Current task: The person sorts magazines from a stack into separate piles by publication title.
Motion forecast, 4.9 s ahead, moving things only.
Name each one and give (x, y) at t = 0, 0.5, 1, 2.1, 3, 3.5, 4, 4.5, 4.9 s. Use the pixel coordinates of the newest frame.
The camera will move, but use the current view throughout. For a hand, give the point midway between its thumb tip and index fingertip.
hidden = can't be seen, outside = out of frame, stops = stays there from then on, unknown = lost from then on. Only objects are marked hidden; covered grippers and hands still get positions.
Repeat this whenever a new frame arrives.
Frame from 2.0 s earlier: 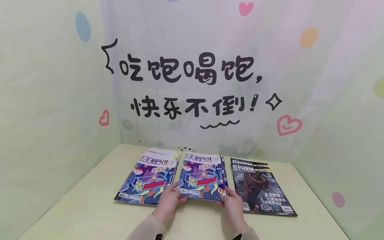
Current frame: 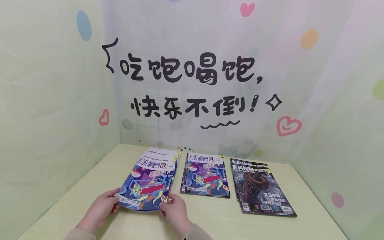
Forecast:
left hand: (113, 193) (112, 192) (122, 183) (185, 188) (182, 188) (181, 189) (181, 191) (180, 194) (178, 194)
right hand: (159, 198) (157, 196) (165, 194) (209, 187) (221, 190) (220, 191) (220, 192) stops

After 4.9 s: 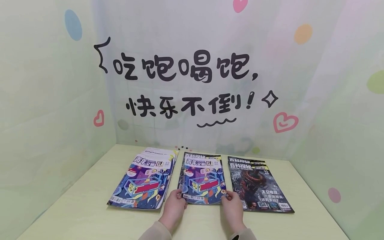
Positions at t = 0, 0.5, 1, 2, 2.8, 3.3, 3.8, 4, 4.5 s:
purple illustrated magazine: (203, 180) (203, 181) (202, 182) (202, 179) (189, 175) (168, 177) (151, 178) (146, 182) (144, 185)
left hand: (175, 194) (175, 194) (174, 193) (174, 192) (159, 188) (135, 190) (117, 194) (112, 196) (109, 195)
right hand: (219, 193) (219, 191) (219, 195) (219, 194) (205, 191) (183, 191) (165, 194) (160, 198) (153, 202)

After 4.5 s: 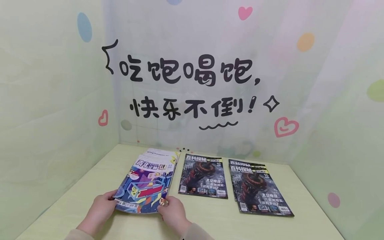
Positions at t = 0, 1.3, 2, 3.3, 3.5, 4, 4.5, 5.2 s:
left hand: (111, 194) (165, 184) (182, 183) (178, 187) (177, 189) (175, 187) (172, 189) (178, 192)
right hand: (155, 201) (188, 191) (213, 186) (217, 188) (219, 189) (219, 193) (219, 195) (223, 194)

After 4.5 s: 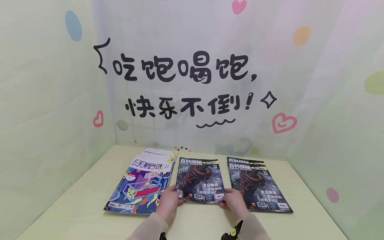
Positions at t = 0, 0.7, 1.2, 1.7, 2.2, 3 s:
dark science magazine: (200, 179) (203, 177) (214, 178) (232, 181) (252, 186) (261, 193)
left hand: (170, 189) (175, 191) (186, 194) (205, 197) (229, 202) (238, 210)
right hand: (218, 193) (222, 193) (236, 194) (255, 198) (276, 204) (284, 212)

